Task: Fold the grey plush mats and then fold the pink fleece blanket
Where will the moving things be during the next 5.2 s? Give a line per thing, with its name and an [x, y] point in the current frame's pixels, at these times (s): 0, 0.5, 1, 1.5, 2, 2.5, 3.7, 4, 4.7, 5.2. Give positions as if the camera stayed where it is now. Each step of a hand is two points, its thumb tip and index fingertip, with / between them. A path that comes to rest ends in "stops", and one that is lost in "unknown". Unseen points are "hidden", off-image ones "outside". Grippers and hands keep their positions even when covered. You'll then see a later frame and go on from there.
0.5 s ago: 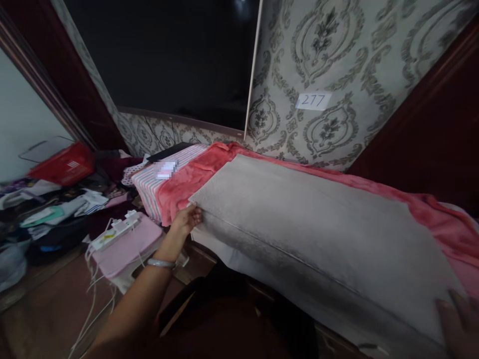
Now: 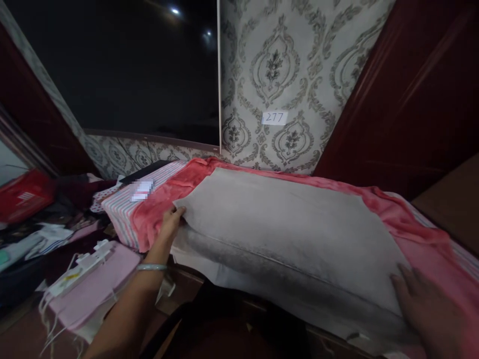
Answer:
grey plush mat: [284, 224] [298, 221] [295, 223] [293, 221] [298, 223] [300, 223] [296, 226] [298, 226] [296, 225] [300, 227]
left hand: [186, 208]/[185, 206] [269, 220]/[268, 221] [273, 242]/[286, 237] [274, 247]/[288, 244] [273, 246]/[290, 243] [293, 258]/[299, 256] [273, 184]/[272, 186] [289, 187]/[287, 189] [292, 189]/[290, 191] [295, 190]/[294, 191]

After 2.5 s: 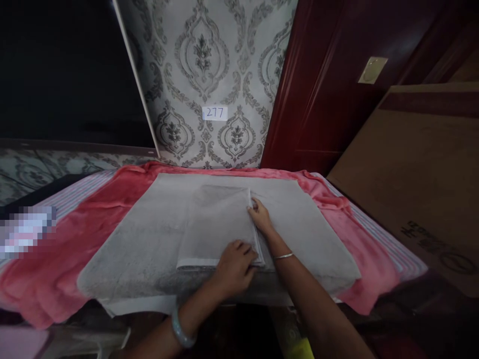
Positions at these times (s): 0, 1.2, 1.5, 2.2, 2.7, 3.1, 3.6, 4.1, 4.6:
left hand: [252, 264]/[257, 259] [226, 186]/[225, 189] [241, 187]/[240, 189] [244, 188]/[243, 190] [247, 188]/[247, 189] [247, 190]/[247, 190] [247, 190]/[247, 191] [226, 196]/[227, 189] [206, 198]/[203, 189]
right hand: [249, 209]/[250, 199] [246, 213]/[248, 196] [247, 213]/[249, 195] [251, 209]/[251, 198] [251, 211]/[251, 200] [252, 211]/[250, 203] [240, 215]/[239, 200] [218, 232]/[217, 213] [229, 246]/[224, 230]

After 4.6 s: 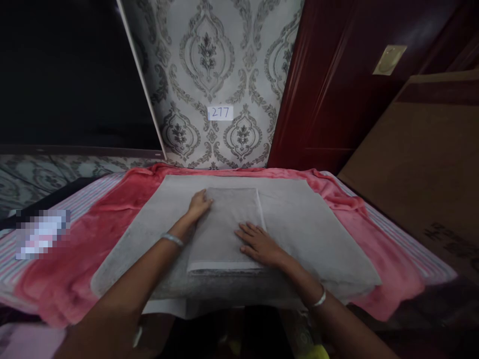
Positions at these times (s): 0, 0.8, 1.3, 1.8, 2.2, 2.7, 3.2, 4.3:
grey plush mat: [262, 225] [264, 228] [265, 224] [225, 233] [224, 234] [226, 230] stops
left hand: [214, 200]/[210, 190] [216, 207]/[216, 205] [219, 196]/[220, 191] unknown
right hand: [239, 249]/[233, 232] [240, 278]/[232, 242] [260, 260]/[239, 236] [211, 260]/[193, 245] [195, 284]/[190, 260] [229, 209]/[226, 198] [225, 196]/[221, 190] [208, 207]/[214, 196]

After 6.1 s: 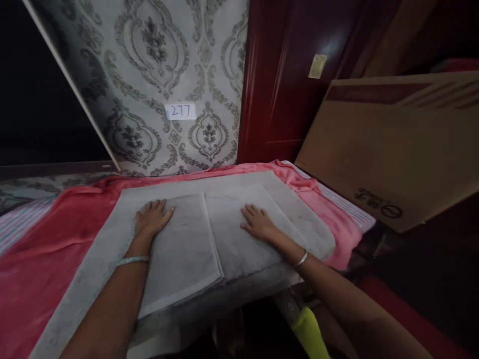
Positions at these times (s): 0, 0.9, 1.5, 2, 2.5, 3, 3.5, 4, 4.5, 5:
grey plush mat: [213, 237] [218, 244] [191, 254] [193, 251] [185, 252] [184, 253] [185, 256] [182, 265] [179, 267] [181, 251]
left hand: [171, 208]/[164, 200] [213, 243]/[210, 225] [166, 220]/[184, 219] [188, 223]/[188, 221] [170, 246]/[171, 241] [169, 249]/[170, 236] [167, 263]/[160, 242] [167, 270]/[160, 278] [159, 277]/[158, 284] [160, 257]/[161, 258]
right hand: [242, 225]/[241, 210] [284, 223]/[279, 218] [176, 238]/[173, 225] [243, 223]/[240, 220] [245, 225]/[241, 221] [247, 227]/[242, 223] [246, 226]/[242, 224] [228, 276]/[220, 268] [229, 278]/[221, 274] [187, 283]/[175, 263]

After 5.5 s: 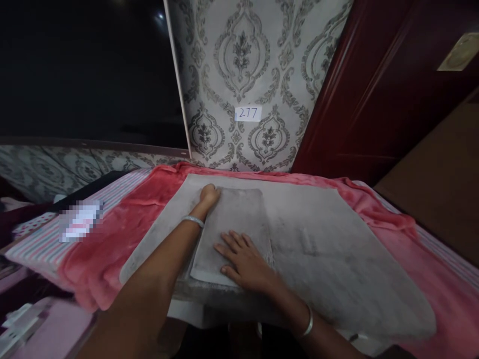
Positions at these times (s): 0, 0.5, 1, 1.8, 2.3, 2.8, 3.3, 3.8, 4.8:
grey plush mat: [228, 231] [230, 235] [229, 237] [231, 240] [231, 238] [229, 243] stops
left hand: [218, 191]/[216, 194] [216, 192]/[214, 193] [215, 192]/[214, 193] [216, 193]/[217, 193] [214, 191]/[214, 187] [236, 203]/[232, 193] [226, 198]/[221, 191] [229, 199]/[228, 185] [220, 269]/[221, 241]
right hand: [220, 271]/[213, 247] [234, 208]/[234, 194] [256, 193]/[253, 188] [255, 192]/[257, 195] [258, 190]/[258, 194] [238, 202]/[240, 193] [238, 203]/[240, 192] [240, 200]/[235, 188] [234, 207]/[231, 197]

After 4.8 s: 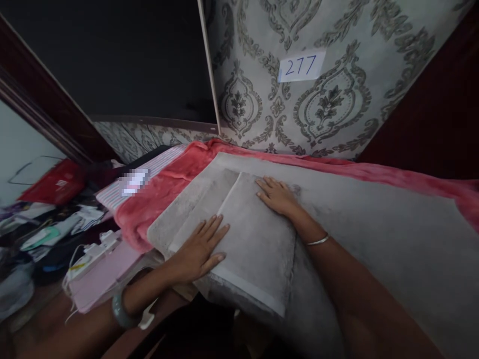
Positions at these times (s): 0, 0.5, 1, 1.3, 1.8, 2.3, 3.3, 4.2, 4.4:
left hand: [224, 257]/[232, 228] [243, 205]/[247, 188] [253, 195]/[251, 182] [218, 242]/[228, 222] [208, 275]/[220, 247] [213, 273]/[223, 246] [235, 280]/[244, 252] [202, 256]/[218, 240] [196, 241]/[214, 232]
right hand: [258, 193]/[257, 181] [258, 190]/[253, 175] [254, 194]/[253, 182] [255, 197]/[252, 184] [283, 217]/[286, 198] [283, 279]/[279, 258] [269, 297]/[269, 274] [282, 294]/[270, 259] [289, 280]/[271, 255]

